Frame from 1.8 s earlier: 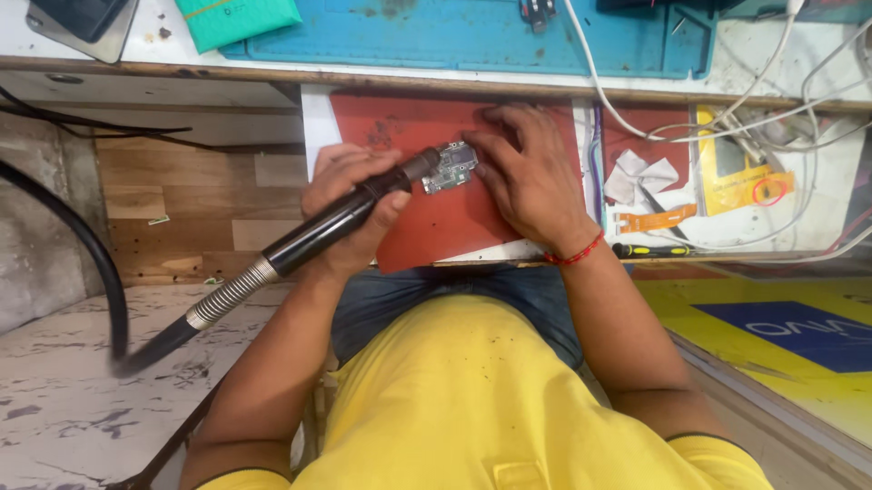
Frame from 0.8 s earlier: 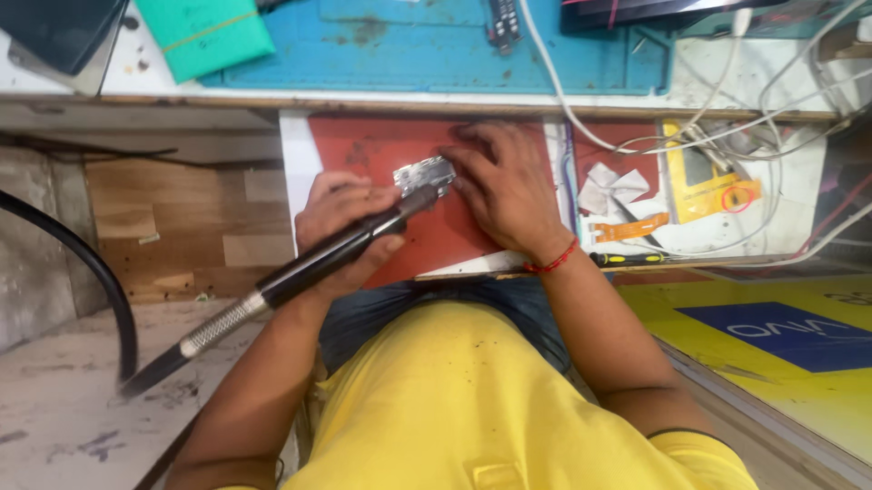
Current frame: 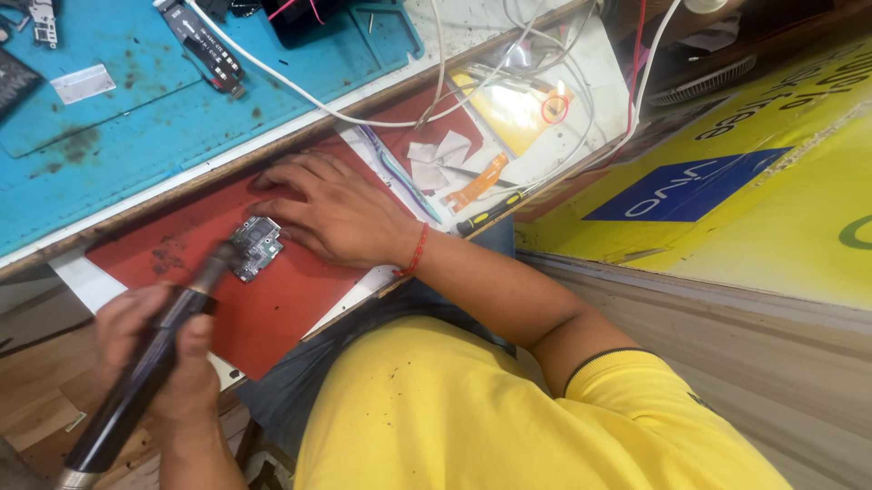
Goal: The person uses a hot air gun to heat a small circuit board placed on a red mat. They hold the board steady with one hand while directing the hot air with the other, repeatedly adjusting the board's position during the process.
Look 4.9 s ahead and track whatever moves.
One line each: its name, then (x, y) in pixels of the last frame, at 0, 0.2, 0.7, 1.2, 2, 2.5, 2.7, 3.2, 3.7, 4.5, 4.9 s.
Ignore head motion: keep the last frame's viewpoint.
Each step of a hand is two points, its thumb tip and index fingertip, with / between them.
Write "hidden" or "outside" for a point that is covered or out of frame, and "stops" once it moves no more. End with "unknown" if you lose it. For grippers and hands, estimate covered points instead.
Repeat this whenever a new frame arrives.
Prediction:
black hot air gun: (140, 378) (133, 385) (146, 383) (161, 379) (134, 389) (156, 380) (165, 389) (152, 386) (153, 372) (164, 383) (166, 381)
left hand: (221, 324)/(185, 302) (224, 320)/(187, 294) (231, 321)/(189, 296) (241, 323)/(192, 292) (206, 324)/(155, 303) (236, 325)/(186, 302) (229, 326)/(185, 304) (224, 329)/(184, 309) (241, 327)/(190, 296) stops
right hand: (284, 240)/(247, 210) (288, 240)/(253, 212) (289, 239)/(257, 214) (287, 231)/(257, 205) (291, 230)/(259, 205) (295, 234)/(261, 211) (295, 234)/(262, 211) (295, 235)/(265, 214) (297, 230)/(266, 209) (293, 226)/(262, 200) (298, 233)/(264, 217)

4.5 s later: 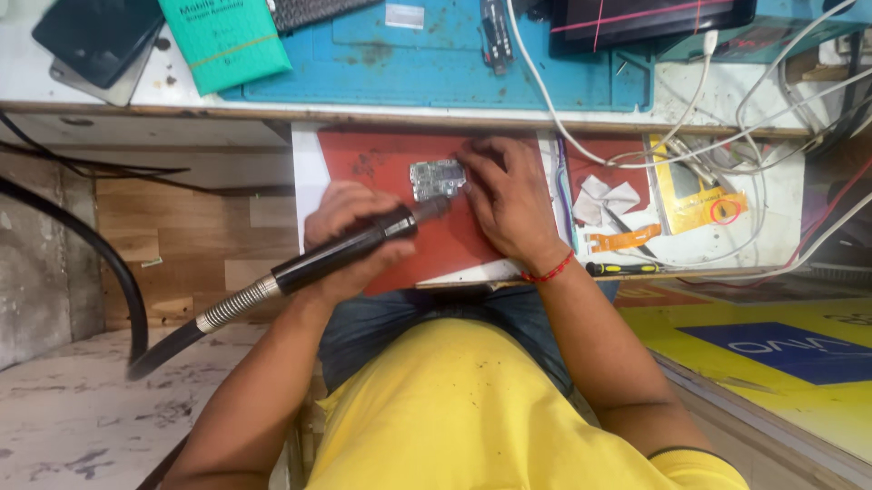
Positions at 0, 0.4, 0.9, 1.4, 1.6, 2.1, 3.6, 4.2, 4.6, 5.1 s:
right hand: (470, 185)/(464, 153) (470, 194)/(457, 167) (466, 203)/(456, 172) (466, 193)/(456, 166) (462, 196)/(455, 164) (468, 189)/(461, 155) (463, 198)/(457, 168) stops

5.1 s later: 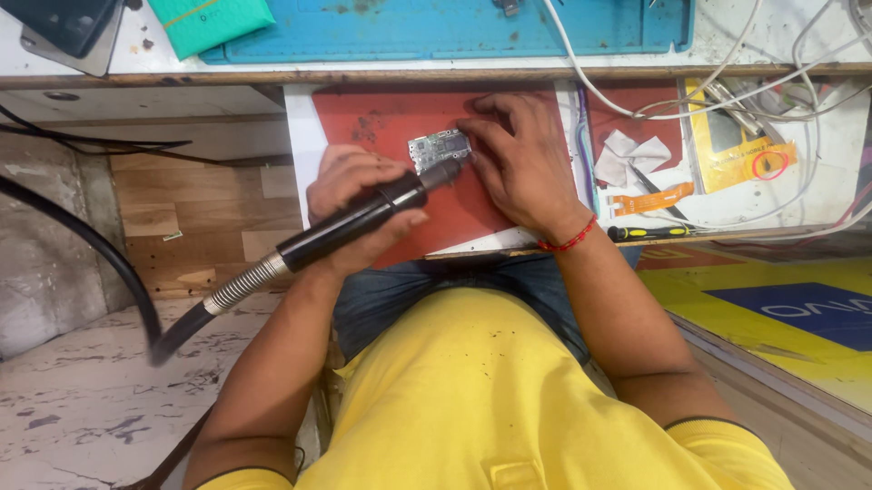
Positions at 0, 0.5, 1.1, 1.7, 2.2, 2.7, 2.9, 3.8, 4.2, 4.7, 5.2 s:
left hand: (424, 208)/(394, 169) (415, 205)/(386, 167) (418, 207)/(388, 166) (423, 225)/(401, 186) (419, 205)/(390, 171) (410, 206)/(382, 168) (430, 218)/(402, 179) (435, 220)/(407, 177) (424, 213)/(399, 173) (431, 223)/(405, 182) (426, 210)/(401, 181)

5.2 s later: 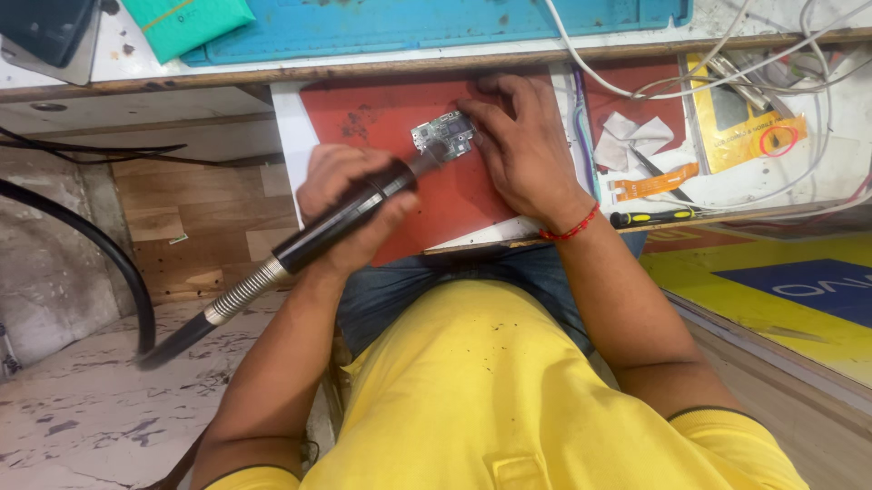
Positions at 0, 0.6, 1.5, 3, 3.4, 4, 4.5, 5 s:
black hot air gun: (341, 219) (350, 224) (348, 223) (338, 217) (355, 233) (344, 216) (344, 220) (355, 222)
small circuit board: (443, 137) (443, 139) (442, 141) (468, 130) (465, 132) (456, 155) (447, 153) (450, 148)
left hand: (417, 200)/(391, 172) (427, 210)/(398, 168) (430, 211)/(396, 167) (411, 193)/(381, 161) (432, 225)/(404, 181) (421, 199)/(391, 159) (426, 211)/(390, 168) (431, 218)/(406, 171)
right hand: (480, 135)/(462, 103) (478, 136)/(461, 105) (479, 136)/(462, 106) (500, 134)/(489, 96) (499, 137)/(488, 99) (483, 154)/(469, 119) (479, 152)/(470, 116) (483, 152)/(474, 110)

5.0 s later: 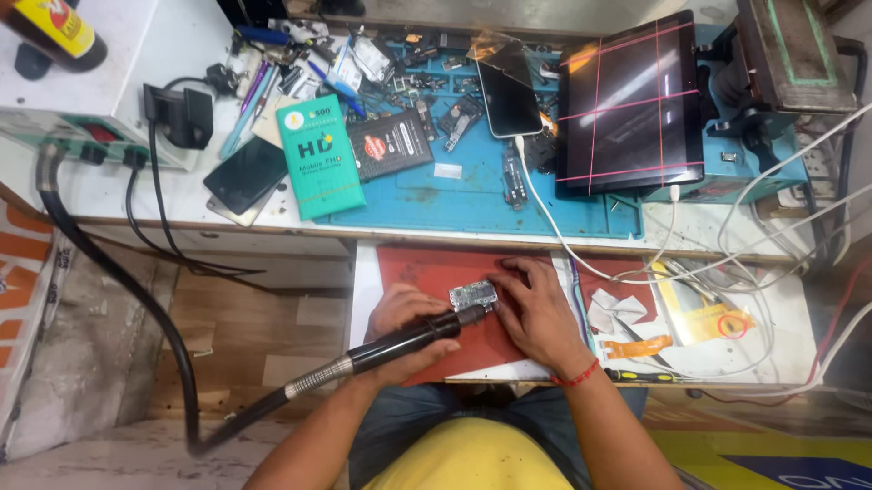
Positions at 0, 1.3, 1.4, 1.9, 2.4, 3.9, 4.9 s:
black hot air gun: (399, 343) (388, 338) (381, 335) (386, 344) (383, 340) (382, 332) (394, 342)
left hand: (456, 346)/(442, 310) (443, 329)/(422, 299) (444, 330)/(424, 301) (445, 338)/(427, 307) (441, 327)/(421, 305) (442, 331)/(424, 306) (450, 334)/(431, 302)

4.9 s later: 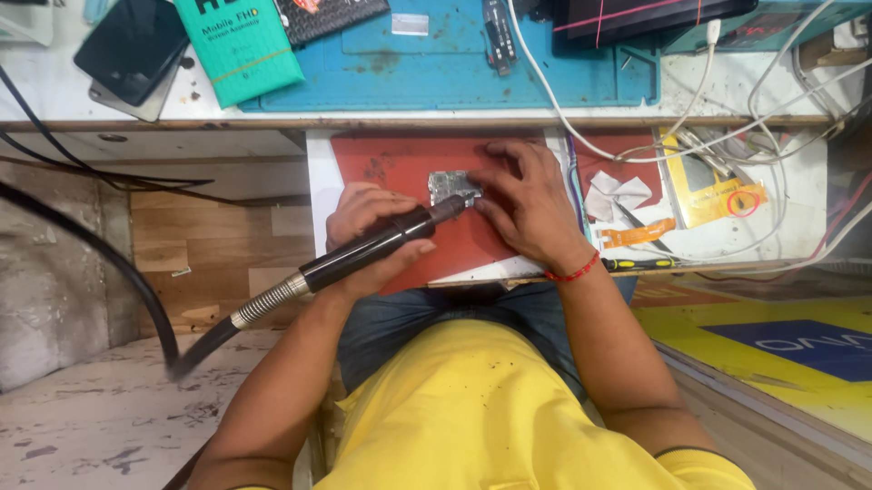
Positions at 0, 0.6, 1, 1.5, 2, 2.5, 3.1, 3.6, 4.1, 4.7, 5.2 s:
black hot air gun: (364, 250) (356, 239) (353, 244) (357, 245) (350, 243) (351, 245) (358, 253) (345, 248) (356, 255) (349, 251) (357, 255)
left hand: (430, 237)/(405, 201) (430, 237)/(403, 200) (416, 222)/(386, 189) (418, 225)/(387, 190) (414, 231)/(388, 201) (418, 236)/(392, 203) (428, 248)/(404, 212) (411, 231)/(387, 197) (423, 247)/(402, 210) (413, 240)/(390, 204) (426, 242)/(401, 206)
right hand: (481, 204)/(475, 177) (480, 205)/(474, 172) (491, 187)/(487, 156) (490, 189)/(486, 158) (489, 193)/(483, 163) (490, 197)/(481, 166) (492, 195)/(487, 163) (488, 195)/(480, 163) (490, 196)/(481, 164) (487, 197)/(480, 165) (481, 206)/(475, 171)

